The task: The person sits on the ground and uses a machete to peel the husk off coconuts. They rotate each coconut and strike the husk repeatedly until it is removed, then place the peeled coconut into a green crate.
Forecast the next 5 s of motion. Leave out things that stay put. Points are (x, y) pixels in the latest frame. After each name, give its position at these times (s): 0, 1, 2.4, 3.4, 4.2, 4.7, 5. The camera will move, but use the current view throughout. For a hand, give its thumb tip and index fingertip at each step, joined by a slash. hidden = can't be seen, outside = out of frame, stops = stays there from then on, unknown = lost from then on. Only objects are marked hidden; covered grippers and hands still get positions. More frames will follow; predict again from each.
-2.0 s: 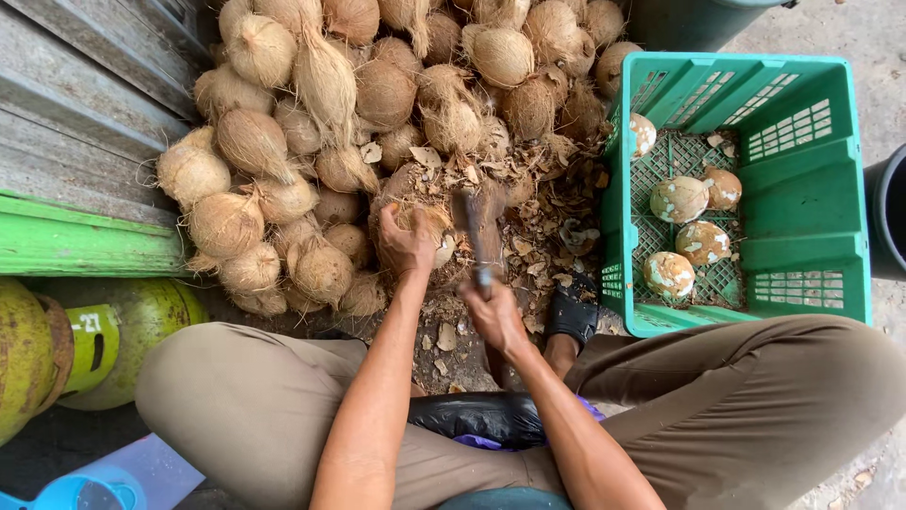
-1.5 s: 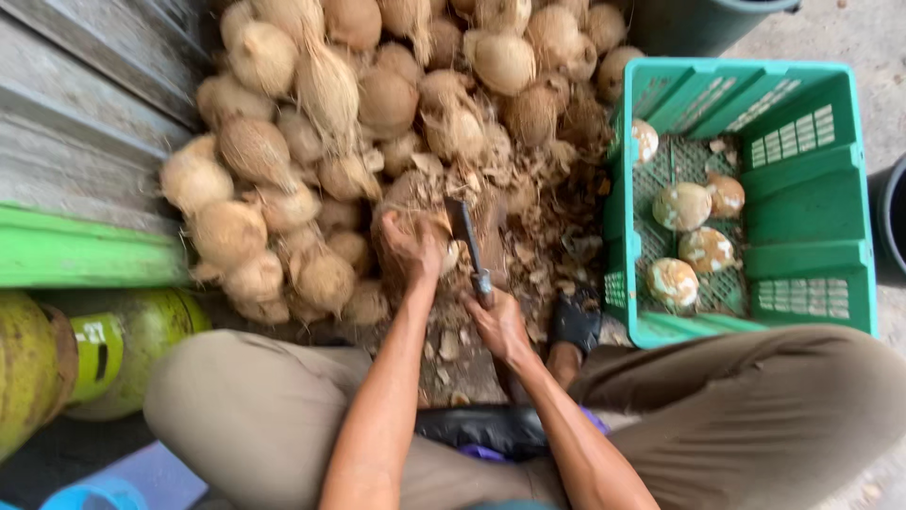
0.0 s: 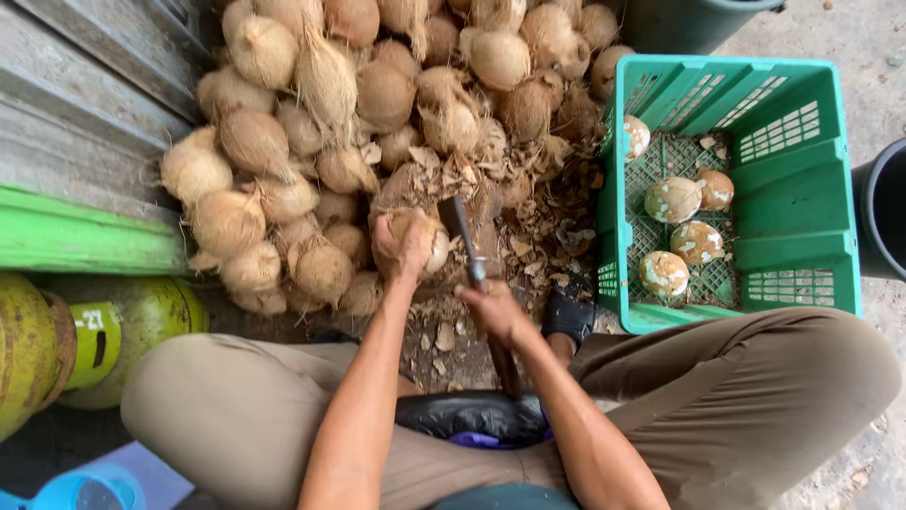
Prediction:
machete with wooden handle: (474, 264) (470, 263) (500, 262) (478, 267) (475, 266) (480, 268) (486, 258)
left hand: (412, 219)/(395, 220) (409, 204)/(393, 199) (414, 210)/(394, 205) (415, 200)/(380, 191) (413, 206)/(392, 196) (430, 212)/(380, 204) (425, 224)/(396, 207)
right hand: (462, 293)/(474, 306) (460, 277)/(465, 293) (466, 282)/(469, 304) (460, 285)/(464, 299) (460, 284)/(472, 303) (465, 286)/(477, 299) (472, 283)/(479, 281)

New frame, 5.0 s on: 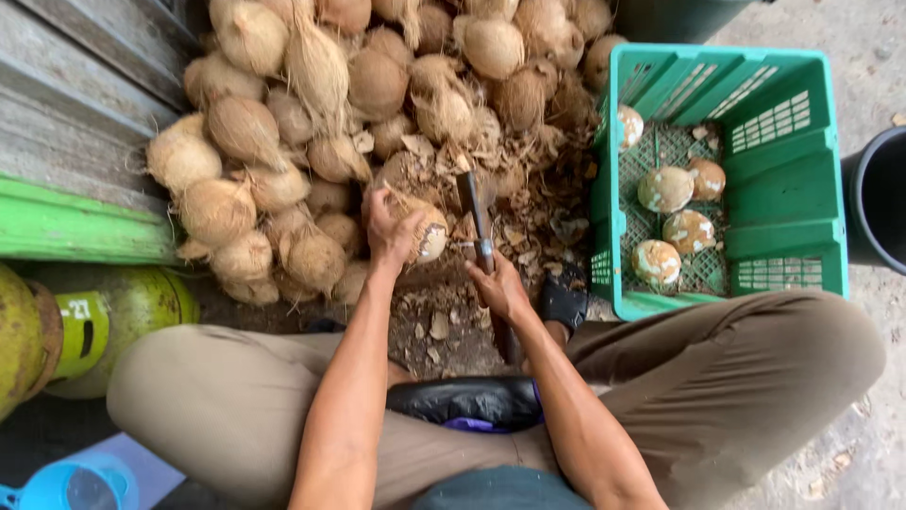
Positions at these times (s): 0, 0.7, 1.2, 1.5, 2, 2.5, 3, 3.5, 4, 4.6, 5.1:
machete with wooden handle: (483, 245) (496, 233) (464, 250) (463, 257) (476, 232) (484, 251) (459, 253) (465, 259) (468, 260) (472, 256) (457, 250)
left hand: (422, 211)/(393, 196) (401, 201)/(388, 202) (403, 193)/(387, 195) (407, 197)/(390, 197) (411, 206)/(381, 194) (396, 199)/(382, 197) (395, 198)/(387, 198) (400, 207)/(389, 210) (407, 202)/(387, 200) (421, 203)/(382, 199) (399, 196)/(371, 193)
right hand: (469, 270)/(476, 269) (467, 258)/(472, 280) (454, 269)/(454, 278) (458, 269)/(462, 283) (462, 269)/(472, 283) (457, 267)/(466, 289) (448, 272)/(452, 289) (455, 274)/(463, 290) (459, 270)/(466, 288) (458, 281)/(460, 296) (450, 275)/(454, 288)

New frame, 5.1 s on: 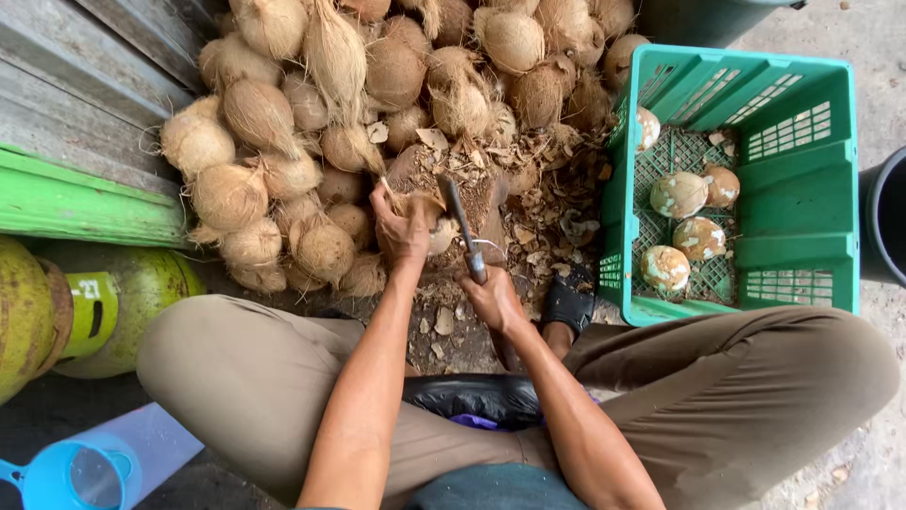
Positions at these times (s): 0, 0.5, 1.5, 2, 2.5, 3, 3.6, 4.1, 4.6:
machete with wooden handle: (473, 255) (482, 265) (475, 282) (496, 255) (477, 260) (476, 258) (488, 252) (482, 248) (500, 240)
partly peeled coconut: (423, 225) (422, 240) (426, 253) (426, 242) (429, 233) stops
right hand: (465, 280)/(468, 293) (471, 276)/(470, 288) (465, 298)/(470, 314) (477, 275)/(479, 288) (466, 280)/(474, 299) (464, 272)/(468, 286) (471, 274)/(482, 289) (464, 270)/(479, 288) (469, 260)/(477, 282)

